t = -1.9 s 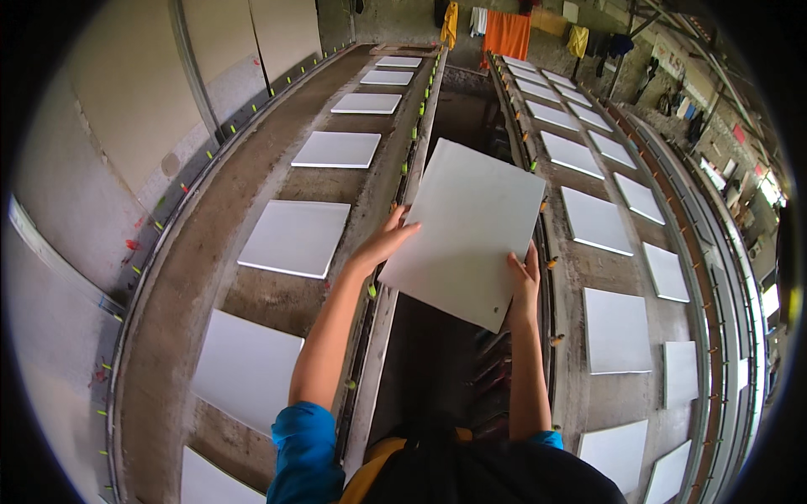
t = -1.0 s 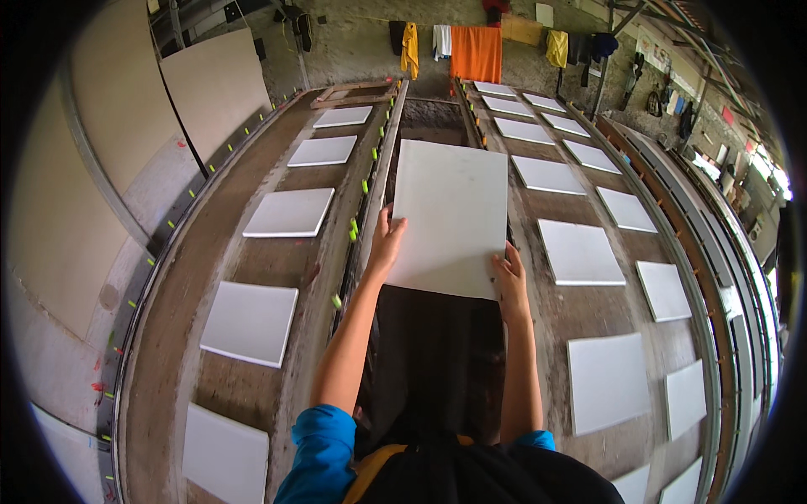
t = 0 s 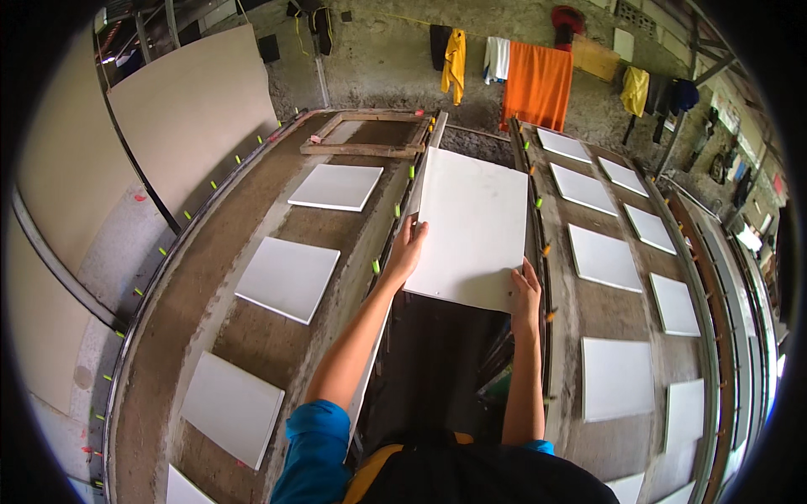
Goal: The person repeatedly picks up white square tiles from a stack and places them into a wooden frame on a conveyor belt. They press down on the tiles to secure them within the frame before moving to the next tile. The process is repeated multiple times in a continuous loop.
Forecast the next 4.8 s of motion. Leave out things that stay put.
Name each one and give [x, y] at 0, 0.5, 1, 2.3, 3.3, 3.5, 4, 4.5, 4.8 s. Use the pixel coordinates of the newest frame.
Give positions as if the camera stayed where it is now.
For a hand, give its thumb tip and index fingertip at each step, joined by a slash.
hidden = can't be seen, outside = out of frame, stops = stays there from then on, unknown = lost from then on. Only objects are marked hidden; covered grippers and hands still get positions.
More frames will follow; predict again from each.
white square tile: [469, 229] [432, 145] [418, 109] [358, 98] [367, 150] stops
left hand: [424, 224]/[414, 218] [400, 143]/[399, 146] [395, 120]/[393, 123] [354, 112]/[342, 118] [356, 156]/[349, 152] [356, 157]/[349, 154] [358, 157]/[351, 156] stops
right hand: [511, 274]/[515, 259] [468, 166]/[468, 160] [451, 119]/[445, 119] [373, 94]/[369, 95] [370, 133]/[363, 133] [368, 134]/[362, 134] [369, 136]/[363, 137] stops

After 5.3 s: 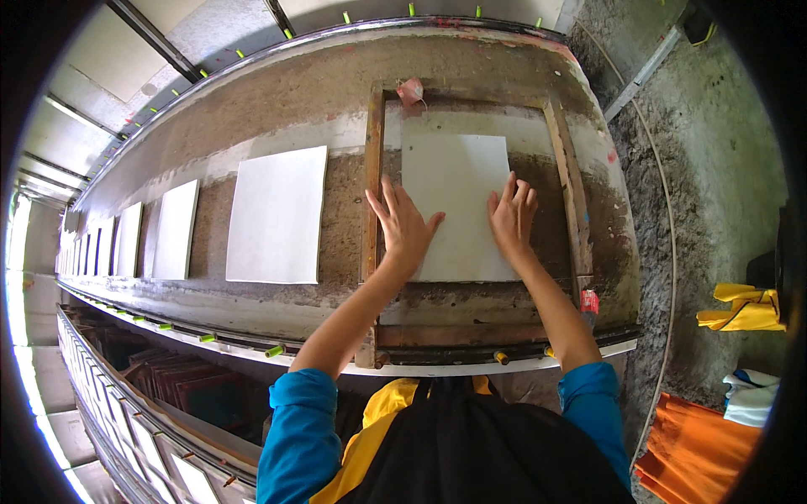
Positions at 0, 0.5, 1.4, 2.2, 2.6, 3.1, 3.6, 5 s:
wooden frame with strings: [475, 212] [475, 212] [475, 212] [475, 212] [475, 212] [475, 212] [478, 221] [586, 207]
left hand: [432, 207]/[397, 192] [450, 208]/[435, 173] [455, 222]/[432, 187] [457, 183]/[429, 150] [459, 167]/[429, 134] [431, 218]/[411, 181] [380, 205]/[356, 183] [524, 198]/[498, 173]
right hand: [494, 195]/[513, 176] [472, 225]/[476, 194] [495, 204]/[504, 177] [488, 178]/[493, 152] [489, 159]/[493, 135] [512, 220]/[520, 191] [563, 214]/[588, 200] [646, 220]/[661, 207]

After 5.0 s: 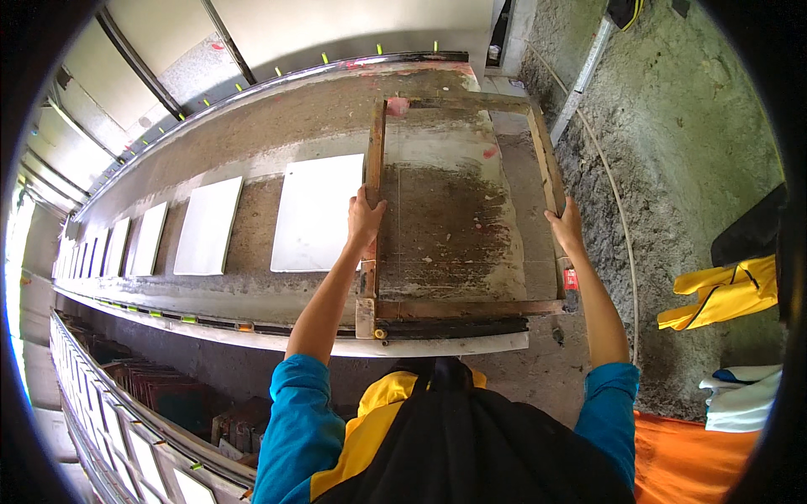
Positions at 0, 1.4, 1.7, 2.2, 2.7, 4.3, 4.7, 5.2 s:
wooden frame with strings: [463, 205] [553, 136] [533, 92] [478, 49] [423, 43] [395, 110] [405, 131] [404, 144]
left hand: [384, 203]/[362, 185] [501, 123]/[479, 115] [479, 88]/[461, 84] [439, 61]/[431, 60] [417, 56]/[411, 59] [469, 89]/[483, 109] [472, 104]/[490, 122] [468, 124]/[490, 139]
right hand: [548, 211]/[570, 195] [607, 148]/[616, 138] [588, 100]/[596, 90] [520, 41]/[523, 31] [444, 22]/[439, 13] [329, 92]/[308, 100] [332, 117]/[311, 130] [330, 130]/[311, 139]

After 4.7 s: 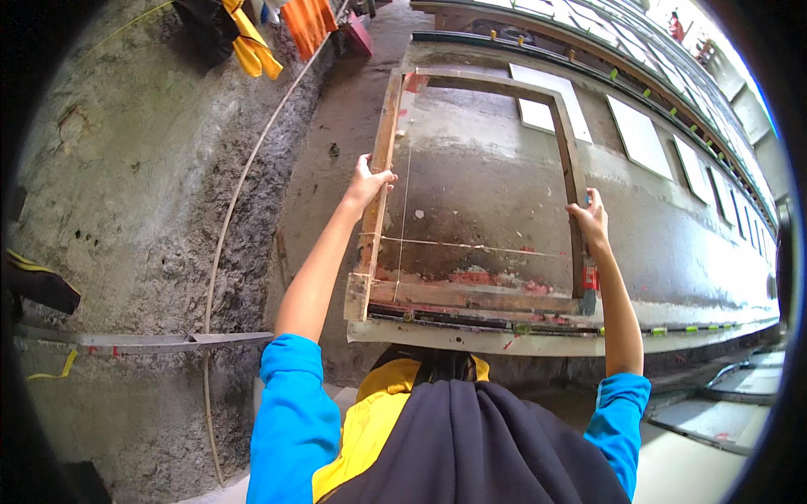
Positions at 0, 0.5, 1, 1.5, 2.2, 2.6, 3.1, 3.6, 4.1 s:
wooden frame with strings: [479, 190] [474, 198] [485, 196] [490, 202] [506, 207] [509, 211] [506, 210] [504, 205] [502, 201]
left hand: [392, 173]/[377, 155] [399, 185]/[379, 163] [399, 186]/[382, 162] [408, 182]/[389, 156] [417, 185]/[400, 157] [415, 191]/[401, 163] [413, 188]/[400, 160] [422, 199]/[404, 168] [419, 199]/[402, 167]
right hand: [571, 206]/[588, 190] [568, 211]/[584, 194] [568, 217]/[585, 200] [575, 216]/[593, 201] [584, 217]/[600, 200] [580, 226]/[599, 207] [581, 225]/[599, 204] [585, 228]/[602, 206] [586, 230]/[602, 208]

